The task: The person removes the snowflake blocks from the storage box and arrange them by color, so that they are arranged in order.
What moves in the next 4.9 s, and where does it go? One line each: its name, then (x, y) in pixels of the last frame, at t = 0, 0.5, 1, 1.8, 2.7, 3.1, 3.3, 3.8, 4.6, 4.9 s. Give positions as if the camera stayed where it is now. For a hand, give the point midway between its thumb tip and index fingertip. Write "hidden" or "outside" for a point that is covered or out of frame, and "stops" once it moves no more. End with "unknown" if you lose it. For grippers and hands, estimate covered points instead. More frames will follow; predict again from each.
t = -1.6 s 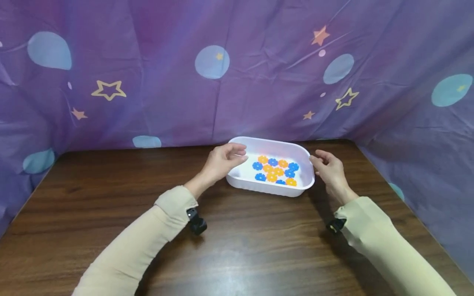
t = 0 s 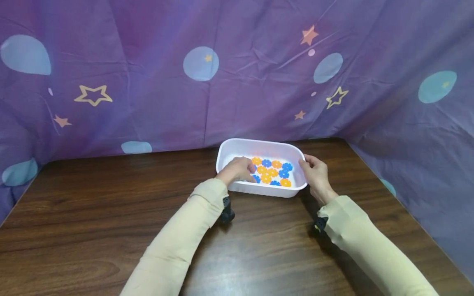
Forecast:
blue snowflake block: (256, 179) (256, 179) (256, 178) (257, 174) (229, 147) (202, 155) (194, 161) (185, 170) stops
left hand: (261, 176) (260, 178) (261, 177) (263, 171) (234, 146) (209, 153) (200, 159) (193, 167) (189, 170) (189, 170)

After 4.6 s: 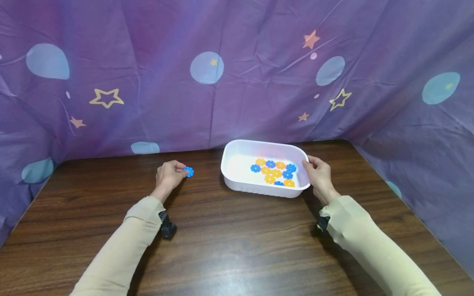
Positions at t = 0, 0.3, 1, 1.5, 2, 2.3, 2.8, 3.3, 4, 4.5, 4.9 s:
left hand: (195, 170) (195, 169) (195, 168) (225, 153) (255, 153) (260, 156) (262, 160) (262, 165) stops

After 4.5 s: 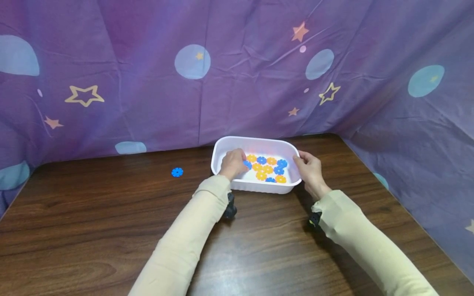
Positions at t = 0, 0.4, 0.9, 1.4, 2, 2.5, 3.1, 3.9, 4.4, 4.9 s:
blue snowflake block: (247, 165) (248, 165) (249, 162) (249, 153) (233, 143) (198, 149) (165, 165) (158, 175) stops
left hand: (252, 164) (253, 163) (256, 159) (256, 152) (239, 143) (206, 148) (174, 163) (167, 171) stops

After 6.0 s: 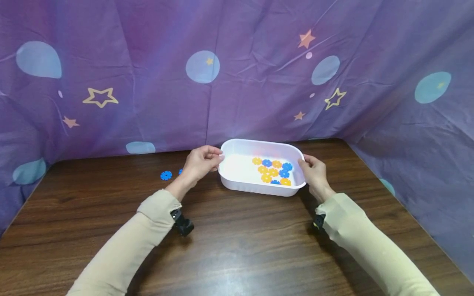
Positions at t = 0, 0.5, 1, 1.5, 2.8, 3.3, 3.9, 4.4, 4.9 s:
left hand: (230, 155) (265, 164) (283, 176) (288, 181) (280, 180) (281, 181) (282, 181) (283, 180) (284, 173)

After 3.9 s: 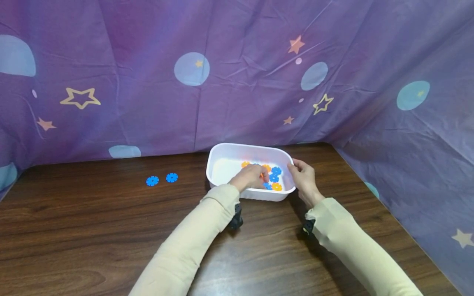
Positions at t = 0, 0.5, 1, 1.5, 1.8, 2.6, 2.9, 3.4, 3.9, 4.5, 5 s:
blue snowflake block: (268, 186) (268, 186) (268, 182) (270, 174) (261, 165) (191, 162) (169, 170) (141, 179) (134, 182) stops
left hand: (272, 185) (273, 184) (274, 177) (274, 170) (267, 162) (198, 160) (176, 167) (149, 175) (142, 178) stops

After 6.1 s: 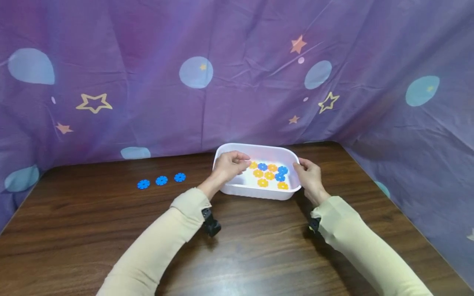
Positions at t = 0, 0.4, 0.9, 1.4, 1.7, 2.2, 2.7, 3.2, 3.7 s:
left hand: (256, 161) (276, 166) (286, 172) (287, 173) (286, 174) (284, 176) (284, 176) (285, 175) (286, 172)

